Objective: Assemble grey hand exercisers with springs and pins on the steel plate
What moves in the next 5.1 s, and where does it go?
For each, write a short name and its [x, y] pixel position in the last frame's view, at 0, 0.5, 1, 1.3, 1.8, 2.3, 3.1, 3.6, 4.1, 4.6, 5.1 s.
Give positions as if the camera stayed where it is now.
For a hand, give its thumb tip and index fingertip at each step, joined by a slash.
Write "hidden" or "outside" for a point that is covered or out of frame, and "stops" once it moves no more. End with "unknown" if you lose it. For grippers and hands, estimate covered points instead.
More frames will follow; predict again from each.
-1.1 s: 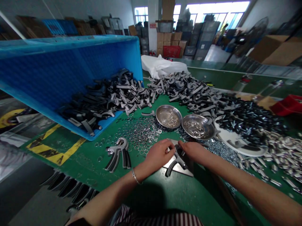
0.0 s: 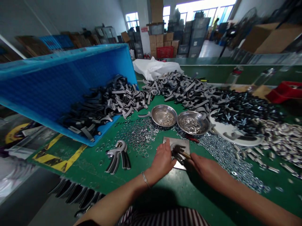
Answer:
wooden-handled claw hammer: [201, 166] [216, 174] stops
red-handled screwdriver: hidden [193, 140] [197, 137] [185, 139] [175, 140] [187, 140] [216, 148] hidden hidden hidden [216, 151]
left hand: [175, 159]/[169, 139] [169, 149]/[168, 141] [174, 157]/[173, 148] [174, 158]/[172, 148] [174, 157]/[171, 148] [174, 157]/[171, 149] [168, 131]/[168, 131] [168, 119]/[166, 118] [172, 146]/[172, 147] [172, 152]/[172, 152] [167, 157]/[175, 150]
right hand: [192, 161]/[192, 164] [200, 144]/[200, 144] [192, 138]/[192, 139] [180, 141]/[181, 142] [173, 141]/[174, 143] [182, 142]/[183, 142] [215, 154]/[219, 153] [168, 121]/[170, 120] [165, 121]/[166, 118] [178, 126]/[178, 128] [178, 152]/[178, 154]

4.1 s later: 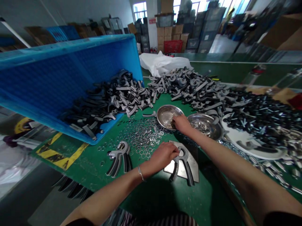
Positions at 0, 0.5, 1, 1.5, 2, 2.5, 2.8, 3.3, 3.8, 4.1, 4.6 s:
wooden-handled claw hammer: [226, 188] [226, 188] [226, 188] [226, 188] [226, 188] [229, 191] [227, 191] [235, 201] [220, 179] [213, 177] [206, 178]
left hand: [179, 153]/[179, 155] [179, 160]/[178, 159] [172, 165]/[182, 158] [169, 125]/[173, 125] unknown
right hand: [171, 124]/[172, 120] [187, 132]/[187, 134] [185, 161]/[185, 163] [183, 160]/[181, 159] [203, 172]/[187, 159] [228, 198]/[230, 195] [225, 195]/[227, 196] [231, 190]/[223, 195] [215, 185]/[210, 181] [207, 176]/[207, 182] [202, 177]/[204, 181]

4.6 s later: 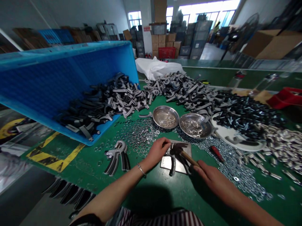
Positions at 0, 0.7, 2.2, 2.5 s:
wooden-handled claw hammer: [199, 168] [208, 168] [200, 156] [208, 157]
left hand: [170, 143]/[171, 145] [173, 140]/[172, 142] [176, 156]/[179, 154] [176, 162]/[172, 155]
right hand: [195, 167]/[197, 172] [205, 165]/[204, 173] [194, 151]/[196, 156] [205, 158]/[206, 166]

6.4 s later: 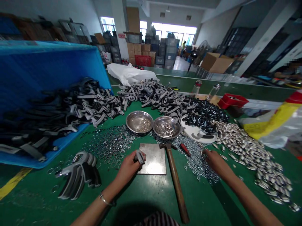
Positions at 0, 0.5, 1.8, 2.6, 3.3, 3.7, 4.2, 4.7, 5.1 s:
grey and black exerciser handle: [139, 158] [132, 165] [146, 182] [141, 174] [144, 167] [151, 181] [99, 193] [135, 162] [139, 166]
silver coil spring: hidden hidden [153, 168] [149, 173] [153, 168] [147, 167] [91, 177] [132, 153] [134, 156]
left hand: [144, 157]/[145, 156] [140, 165]/[140, 164] [153, 184]/[154, 181] [146, 174]/[147, 172] [140, 174]/[142, 161] [150, 184]/[151, 170] [98, 178]/[105, 180] [135, 154]/[140, 153] [138, 156]/[141, 157]
right hand: [205, 156]/[203, 154] [216, 153]/[220, 157] [156, 168]/[156, 165] [151, 171]/[149, 169] [152, 170]/[153, 166] [148, 171]/[148, 169] [118, 168]/[119, 170] [142, 158]/[138, 158] [142, 165]/[144, 166]

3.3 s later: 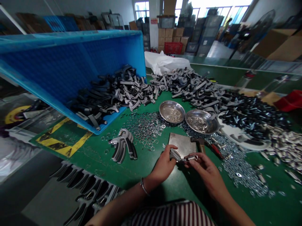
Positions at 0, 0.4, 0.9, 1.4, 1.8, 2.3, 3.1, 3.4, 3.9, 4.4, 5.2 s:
grey and black exerciser handle: [175, 156] [182, 170] [141, 165] [171, 148] [174, 153] [176, 151] [184, 149] [177, 151] [178, 155] [181, 160] [181, 170]
silver coil spring: [191, 158] [184, 156] [139, 151] [171, 139] [171, 143] [170, 141] [179, 138] [172, 140] [171, 142] [177, 147] [179, 162]
adjusting screw with black knob: hidden hidden hidden hidden hidden hidden hidden [231, 119] [193, 153] [191, 163] [185, 168]
left hand: [173, 160]/[176, 149] [185, 172]/[186, 160] [144, 153]/[148, 156] [176, 140]/[178, 141] [177, 144]/[178, 145] [179, 141]/[178, 145] [188, 139]/[187, 145] [182, 140]/[182, 145] [180, 144]/[182, 148] [184, 152]/[183, 155] [185, 162]/[184, 164]
right hand: [191, 160]/[190, 156] [186, 160]/[185, 158] [153, 150]/[154, 152] [180, 146]/[174, 145] [182, 153]/[181, 154] [188, 157]/[183, 146] [226, 127]/[229, 122] [231, 121]/[232, 120] [194, 156]/[197, 151] [189, 168]/[190, 165] [184, 162]/[182, 179]

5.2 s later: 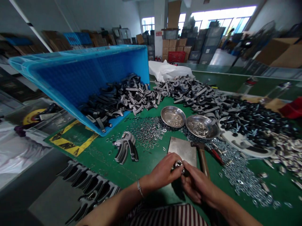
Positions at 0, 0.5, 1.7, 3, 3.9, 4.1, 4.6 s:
grey and black exerciser handle: [179, 171] [174, 165] [183, 167] [186, 160] [181, 147] stops
silver coil spring: [178, 164] [172, 156] [181, 161] [184, 151] [188, 145] stops
adjusting screw with black knob: [184, 171] [179, 167] [185, 168] [186, 164] [185, 155] stops
left hand: [182, 164]/[182, 166] [177, 159]/[177, 161] [186, 162]/[187, 163] [189, 154]/[188, 156] [201, 127]/[202, 128] [194, 136]/[192, 135] [183, 142]/[180, 144]
right hand: [182, 164]/[180, 180] [181, 166]/[179, 178] [187, 167]/[184, 179] [190, 163]/[187, 170] [207, 169]/[205, 167] [203, 170]/[204, 163] [204, 164]/[201, 167]

